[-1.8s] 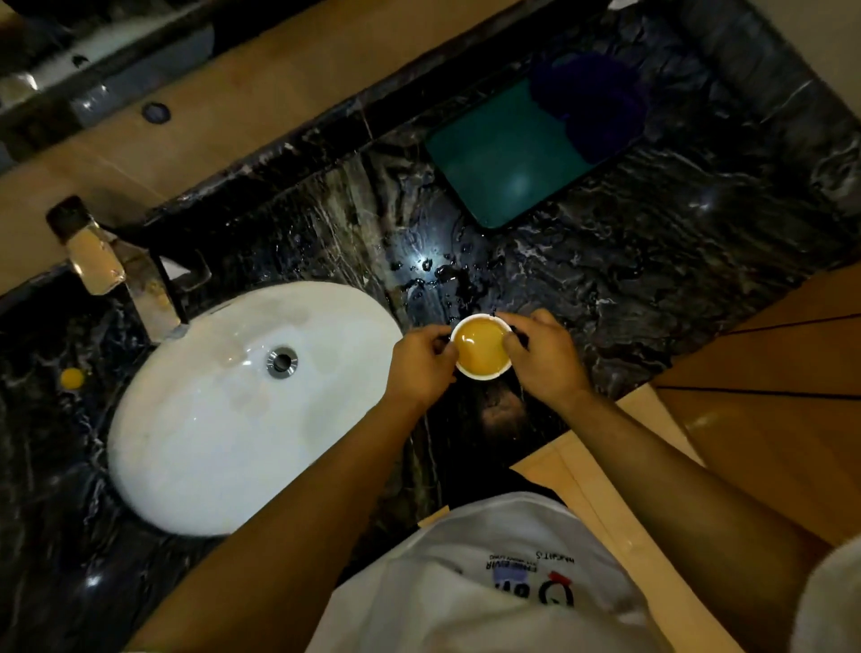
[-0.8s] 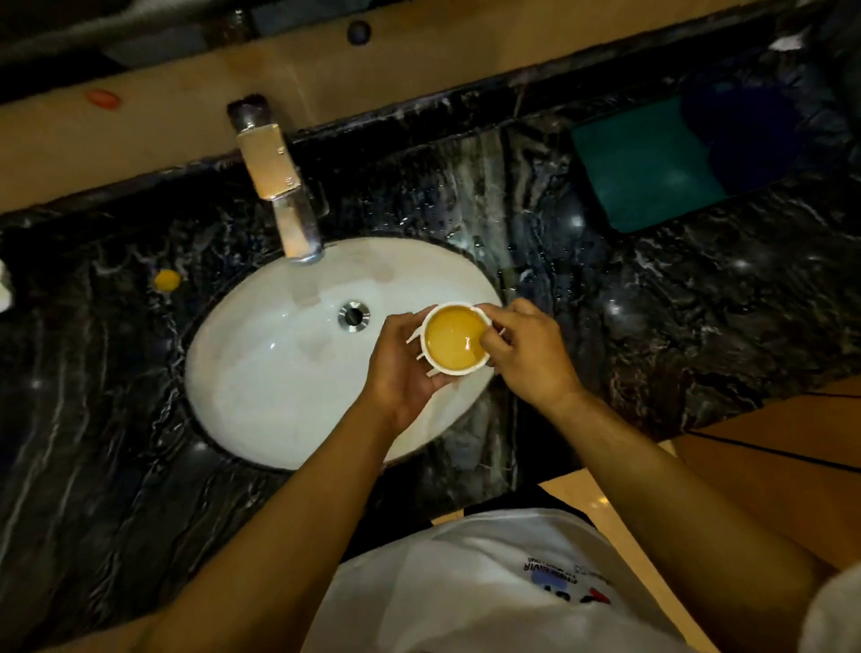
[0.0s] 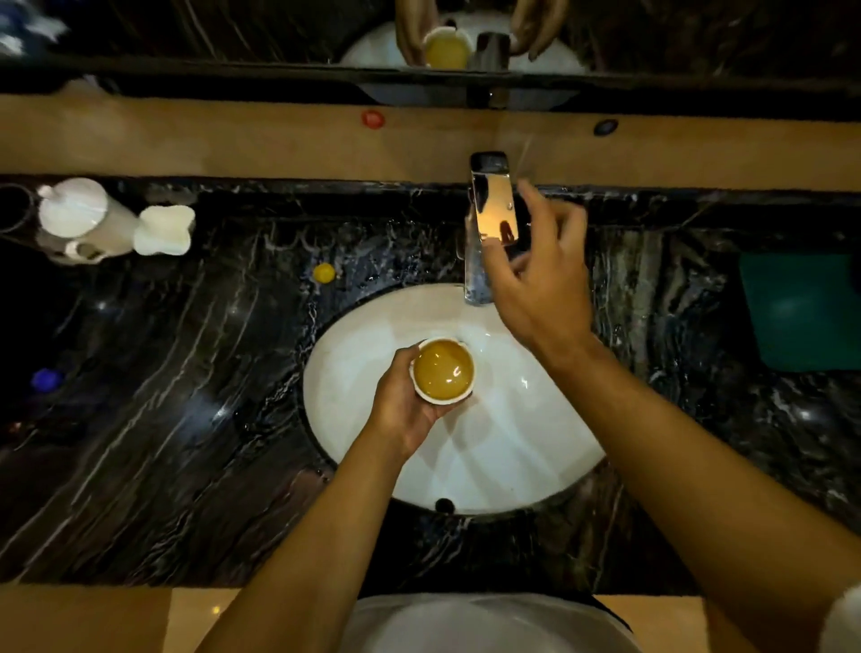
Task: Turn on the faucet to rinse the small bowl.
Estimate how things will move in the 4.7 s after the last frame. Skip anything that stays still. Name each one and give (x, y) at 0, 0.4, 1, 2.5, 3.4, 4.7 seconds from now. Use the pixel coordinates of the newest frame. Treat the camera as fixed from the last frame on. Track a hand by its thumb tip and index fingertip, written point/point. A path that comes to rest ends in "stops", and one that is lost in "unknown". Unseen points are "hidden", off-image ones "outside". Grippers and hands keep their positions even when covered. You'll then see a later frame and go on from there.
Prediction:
small white bowl: (443, 370) (444, 342) (464, 332) (459, 324) (461, 328) (460, 336)
chrome faucet handle: (494, 203) (492, 185) (489, 182) (497, 201) stops
left hand: (426, 350)/(446, 347) (429, 323)/(439, 324) (449, 313)/(460, 314) (448, 336)/(450, 305) (444, 321)/(455, 314) (441, 332)/(459, 310)
right hand: (490, 237)/(525, 184) (471, 218)/(493, 150) (480, 205)/(491, 145) (483, 325)/(476, 314) (480, 332)/(474, 321) (470, 332)/(471, 328)

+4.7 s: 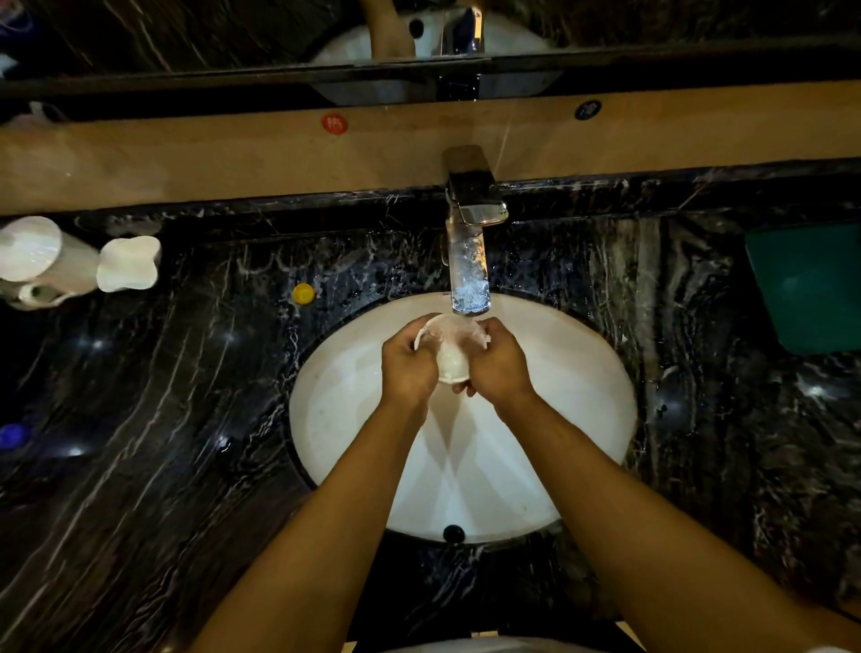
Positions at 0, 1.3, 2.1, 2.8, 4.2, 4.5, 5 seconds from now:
left hand: (432, 346)/(448, 320) (464, 334)/(468, 327) (441, 330)/(440, 313) (437, 326)/(446, 322) (447, 349)/(448, 331) (442, 344)/(453, 322) (434, 341)/(442, 320)
right hand: (463, 342)/(464, 338) (468, 313)/(446, 318) (447, 329)/(439, 325) (458, 323)/(456, 331) (468, 327)/(458, 315) (462, 351)/(464, 319) (455, 352)/(454, 321)

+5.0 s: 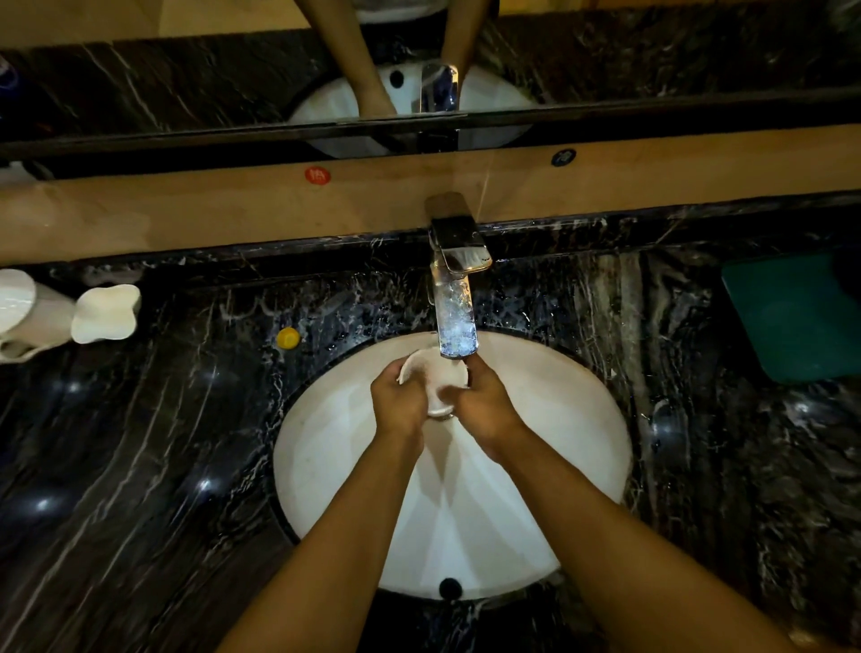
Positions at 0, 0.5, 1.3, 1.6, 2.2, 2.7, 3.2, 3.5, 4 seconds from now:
left hand: (423, 382)/(430, 360) (424, 380)/(430, 360) (423, 370)/(438, 360) (422, 374)/(438, 362) (414, 379)/(423, 364) (437, 373)/(421, 371) (433, 393)/(437, 367) (437, 386)/(442, 375) (448, 382)/(448, 374)
right hand: (445, 393)/(442, 361) (445, 392)/(437, 367) (453, 375)/(454, 364) (452, 376)/(456, 366) (446, 368)/(441, 377) (448, 363)/(443, 358) (431, 362)/(429, 364) (441, 360)/(431, 367) (462, 363)/(445, 362)

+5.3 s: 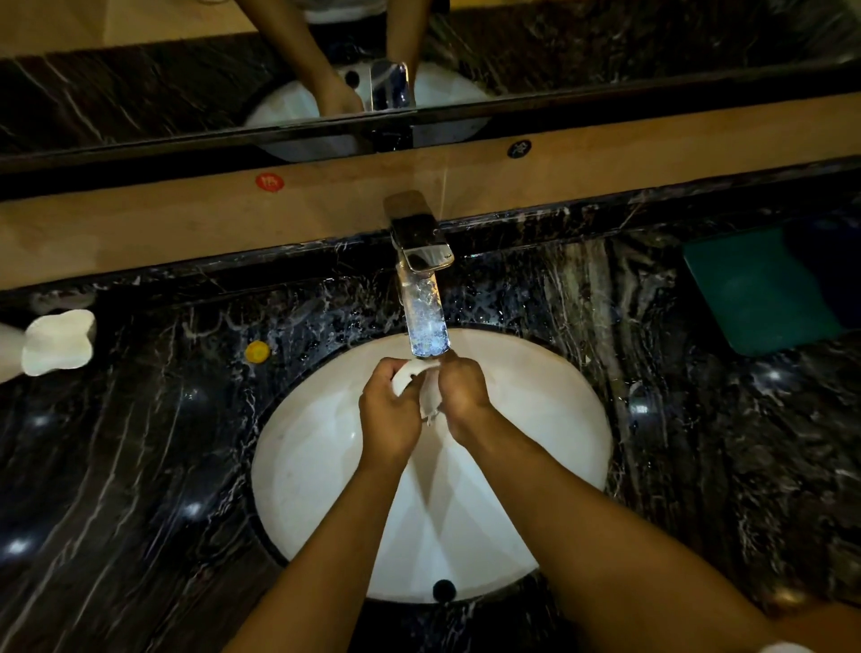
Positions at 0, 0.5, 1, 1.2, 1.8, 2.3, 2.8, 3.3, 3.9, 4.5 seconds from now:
left hand: (420, 371)/(421, 364) (417, 381)/(419, 370) (419, 377)/(419, 371) (417, 371)/(415, 370) (416, 388)/(415, 381) (403, 390)/(399, 393) (412, 396)/(414, 381) (413, 384)/(416, 375) (419, 387)/(421, 373) (413, 381)/(410, 378)
right hand: (439, 360)/(423, 365) (435, 359)/(423, 355) (425, 352)/(428, 346) (443, 354)/(431, 348) (426, 365)/(417, 372) (434, 363)/(419, 364) (420, 374)/(415, 380) (426, 362)/(410, 366) (435, 364)/(417, 366) (420, 374)/(414, 367)

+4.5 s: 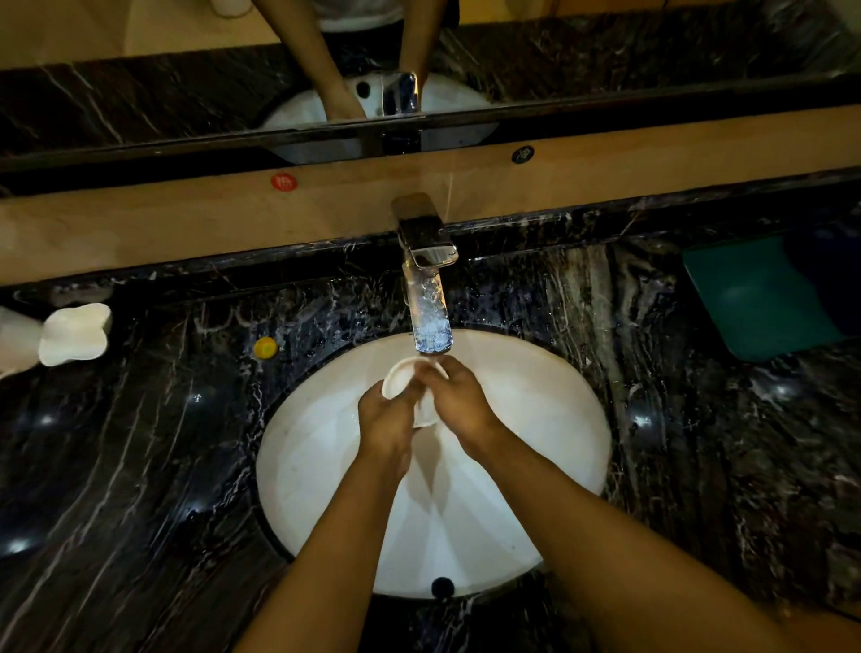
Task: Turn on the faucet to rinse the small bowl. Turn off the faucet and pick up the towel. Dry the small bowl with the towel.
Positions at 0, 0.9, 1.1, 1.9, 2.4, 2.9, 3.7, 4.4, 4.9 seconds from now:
small white bowl: (414, 390) (442, 375) (452, 416) (391, 412) (400, 422) (437, 424) (640, 373) (772, 309) (728, 336)
dark purple towel: (822, 273) (822, 273) (822, 273) (822, 273) (822, 273) (822, 273) (822, 273) (790, 265) (755, 334)
left hand: (416, 379)/(413, 376) (449, 379)/(461, 375) (460, 414)/(476, 409) (388, 419)/(380, 408) (395, 417)/(389, 405) (397, 446)/(406, 411) (637, 375)/(626, 361) (773, 306)/(758, 293) (734, 314)/(743, 305)
right hand: (423, 372)/(417, 365) (430, 371)/(443, 364) (444, 385)/(459, 386) (434, 253)/(420, 288) (424, 416)/(425, 375) (466, 423)/(450, 412) (771, 355)/(757, 361) (832, 278)/(843, 240) (823, 296)/(823, 271)

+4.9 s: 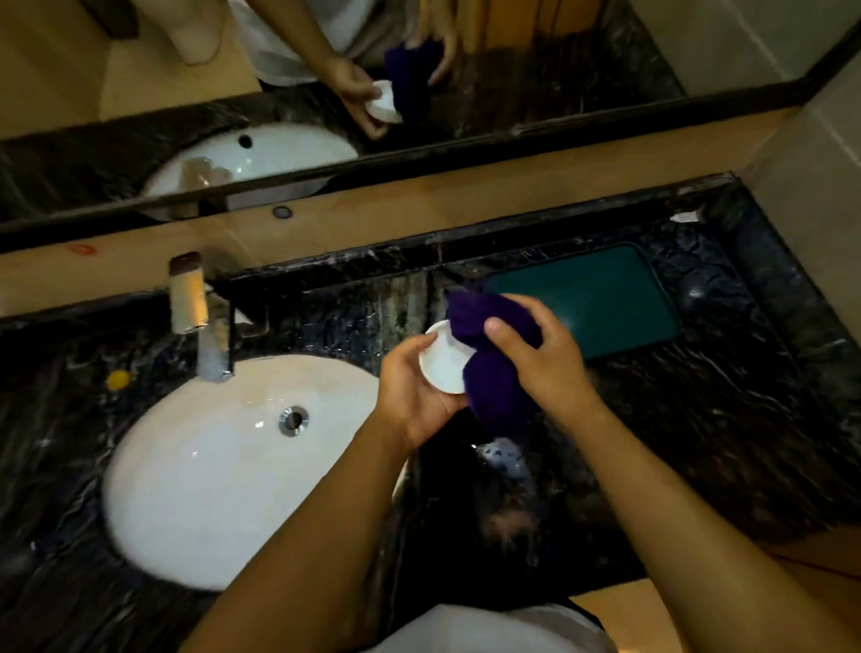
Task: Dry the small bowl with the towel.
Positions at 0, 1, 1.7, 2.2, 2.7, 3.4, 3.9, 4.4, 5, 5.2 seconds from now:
small white bowl: (448, 357) (194, 473) (193, 501) (201, 502) (198, 478) (191, 482) (173, 446) (161, 472) (133, 458) (177, 455)
dark purple towel: (494, 353) (229, 537) (223, 523) (262, 517) (221, 471) (197, 456) (194, 453) (167, 452) (155, 442) (192, 446)
left hand: (442, 339)/(471, 329) (192, 436)/(224, 455) (201, 444)/(222, 467) (194, 456)/(236, 465) (181, 460)/(198, 446) (153, 451)/(187, 460) (155, 454)/(184, 446) (148, 457)/(168, 437) (118, 455)/(147, 433) (147, 452)/(179, 443)
right hand: (487, 323)/(496, 302) (170, 543)/(161, 545) (171, 528)/(166, 518) (206, 527)/(227, 512) (180, 441)/(195, 426) (147, 480)/(175, 441) (164, 479)/(195, 469) (129, 472)/(165, 448) (113, 470)/(149, 443) (156, 476)/(187, 450)

